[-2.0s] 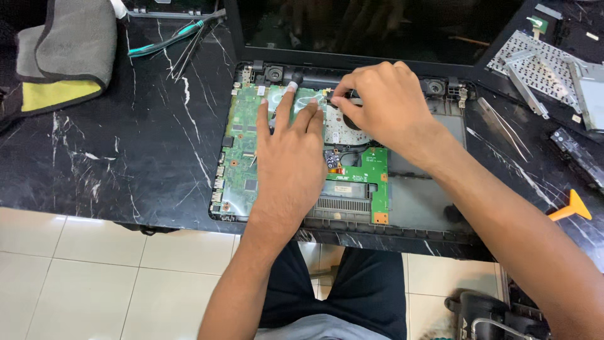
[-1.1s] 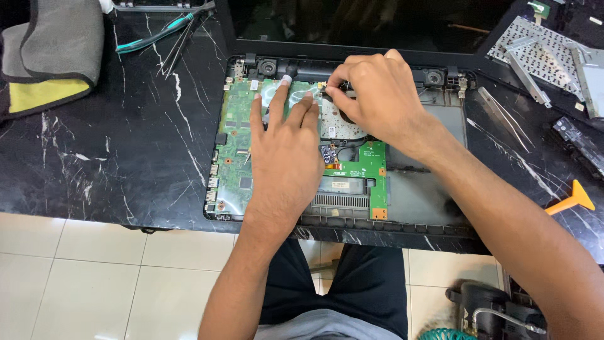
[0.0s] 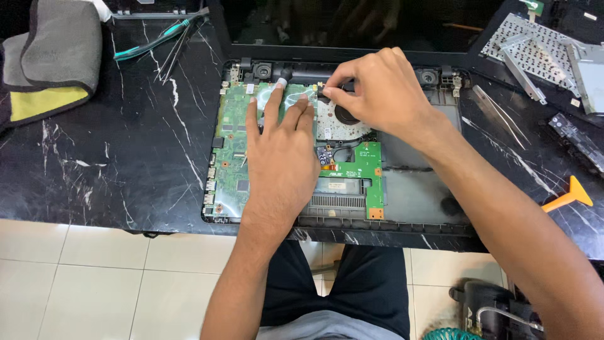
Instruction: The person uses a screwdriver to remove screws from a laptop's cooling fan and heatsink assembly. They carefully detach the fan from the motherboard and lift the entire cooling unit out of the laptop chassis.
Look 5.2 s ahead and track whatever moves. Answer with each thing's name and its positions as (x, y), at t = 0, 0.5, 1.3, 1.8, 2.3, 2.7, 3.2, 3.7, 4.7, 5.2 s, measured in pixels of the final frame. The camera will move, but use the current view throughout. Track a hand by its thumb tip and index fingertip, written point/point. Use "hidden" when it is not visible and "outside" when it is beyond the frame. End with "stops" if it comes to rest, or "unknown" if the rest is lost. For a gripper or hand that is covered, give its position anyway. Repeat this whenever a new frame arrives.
black and white screwdriver: (281, 83) (281, 83) (281, 83) (281, 83) (269, 112) (268, 105) (371, 74) (373, 64) (363, 46) (368, 41)
left hand: (303, 139)/(307, 107) (305, 141)/(307, 106) (305, 144)/(308, 105) (304, 148)/(308, 105) (276, 124)/(259, 103) (262, 119)/(259, 100) (324, 125)/(296, 80) (302, 120)/(305, 72) (313, 118)/(304, 81) (313, 117)/(309, 85)
right hand: (326, 89)/(330, 92) (333, 88)/(336, 87) (327, 89)/(330, 92) (332, 83)/(336, 86) (344, 67)/(346, 68) (348, 63)/(348, 47) (351, 68)/(376, 47) (365, 61)/(397, 52) (372, 44)/(402, 31) (381, 32)/(407, 21)

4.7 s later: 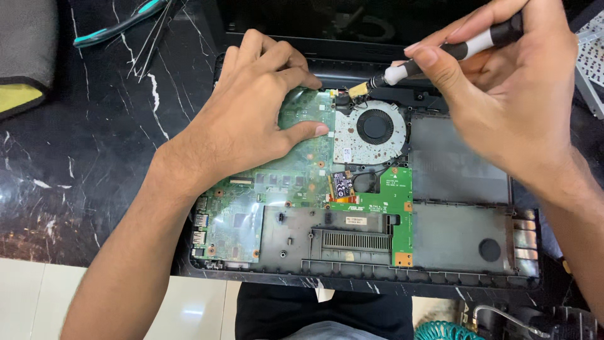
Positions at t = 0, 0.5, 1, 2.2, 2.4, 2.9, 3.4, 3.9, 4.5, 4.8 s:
black and white screwdriver: (420, 65) (424, 55) (421, 55) (414, 56) (409, 63) (403, 65) (402, 60) (397, 66) (397, 66) (391, 69)
left hand: (328, 136)/(318, 86) (328, 134)/(324, 92) (328, 131)/(323, 93) (331, 129)/(330, 112) (322, 124)/(323, 118) (315, 122)/(310, 131) (315, 121)/(306, 130) stops
right hand: (417, 46)/(466, 33) (429, 29)/(473, 19) (429, 29)/(471, 17) (417, 34)/(460, 18) (409, 43)/(451, 27) (396, 49)/(442, 31) (397, 41)/(444, 27) (392, 49)/(437, 28) (393, 52)/(430, 27) (387, 53)/(423, 32)

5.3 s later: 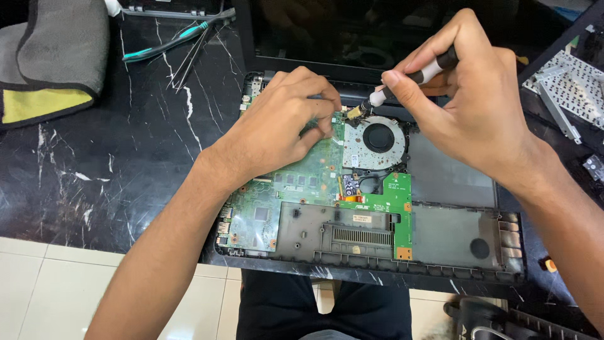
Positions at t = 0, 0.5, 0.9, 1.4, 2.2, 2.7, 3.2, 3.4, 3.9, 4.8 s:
black and white screwdriver: (394, 88) (372, 80) (370, 69) (370, 67) (370, 70) (372, 68) (381, 70) (376, 72) (385, 72) (384, 77)
right hand: (389, 77)/(417, 62) (355, 54)/(367, 43) (353, 52)/(367, 39) (382, 49)/(363, 39) (365, 64)/(372, 41) (375, 58)/(358, 37) (367, 62)/(373, 42) (382, 73)/(367, 46) (373, 61)/(363, 34) (372, 77)/(373, 48)

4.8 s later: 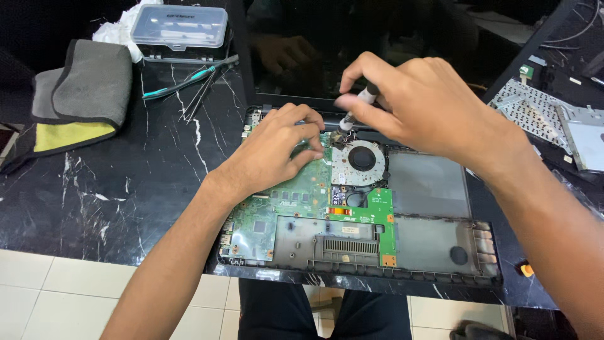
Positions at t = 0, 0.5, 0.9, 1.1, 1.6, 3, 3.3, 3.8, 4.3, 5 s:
black and white screwdriver: (358, 109) (386, 113) (411, 137) (401, 140) (395, 136) (472, 148) (521, 192) (573, 235) outside outside
left hand: (317, 155)/(316, 154) (320, 158)/(330, 138) (327, 158)/(333, 133) (328, 158)/(331, 133) (326, 160)/(316, 149) (329, 162)/(337, 126) (392, 193)/(388, 168) (416, 198)/(410, 194) (439, 206)/(437, 197) (471, 206)/(478, 209)
right hand: (348, 109)/(348, 87) (395, 105)/(411, 91) (417, 128)/(437, 124) (405, 130)/(423, 129) (398, 125)/(416, 124) (487, 130)/(513, 132) (534, 175)/(559, 177) (552, 214)/(589, 222) (570, 230)/outside (573, 230)/outside

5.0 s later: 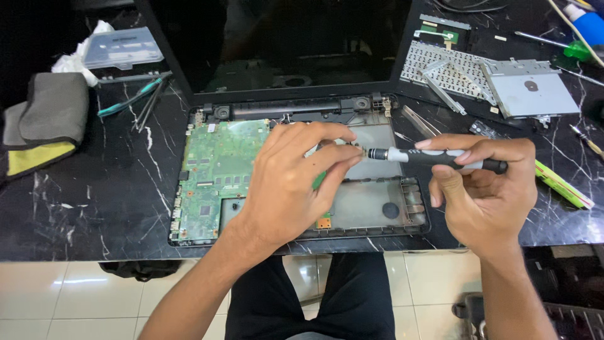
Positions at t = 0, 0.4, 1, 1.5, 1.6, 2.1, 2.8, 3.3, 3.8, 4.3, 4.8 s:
black and white screwdriver: (421, 158) (455, 153) (427, 152) (420, 161) (421, 160) (413, 157) stops
left hand: (353, 154)/(355, 154) (378, 155)/(373, 144) (312, 122)/(322, 118) (250, 112)/(263, 101) (244, 115)/(255, 101) (270, 174)/(266, 145) (280, 187)/(272, 165) (280, 187)/(269, 168) (284, 185)/(272, 160) (288, 182)/(259, 131) (288, 182)/(260, 134)
right hand: (443, 161)/(475, 164) (471, 159)/(506, 159) (433, 159)/(437, 156) (425, 172)/(424, 158) (424, 173)/(422, 157) (313, 167)/(309, 130) (299, 148)/(287, 110) (299, 161)/(286, 123) (325, 139)/(317, 128) (297, 172)/(288, 114) (303, 170)/(295, 120)

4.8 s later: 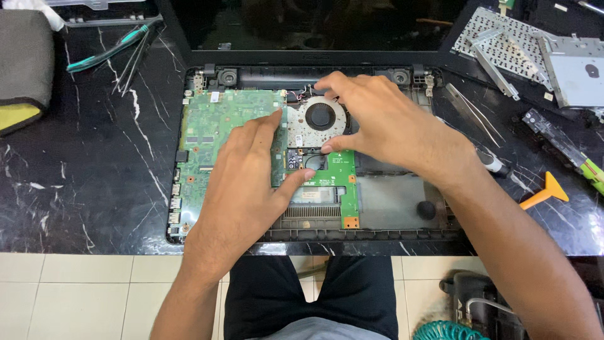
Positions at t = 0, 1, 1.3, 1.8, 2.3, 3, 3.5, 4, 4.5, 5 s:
silver laptop cooling fan: (316, 121) (316, 121) (317, 120) (316, 120) (321, 116) (336, 120) (366, 132) (435, 162) (554, 174) (542, 152)
left hand: (311, 172)/(278, 111) (303, 179)/(291, 149) (303, 179)/(291, 148) (303, 179)/(290, 148) (304, 180)/(291, 148) (303, 180)/(291, 149) (321, 140)/(294, 85) (408, 161)/(384, 101) (497, 202)/(474, 134) (490, 207)/(469, 136)
right hand: (327, 156)/(320, 94) (328, 156)/(318, 97) (329, 153)/(322, 100) (326, 153)/(326, 100) (332, 149)/(334, 96) (352, 145)/(365, 104) (380, 165)/(409, 123) (419, 206)/(465, 144) (521, 204)/outside (516, 175)/(583, 123)

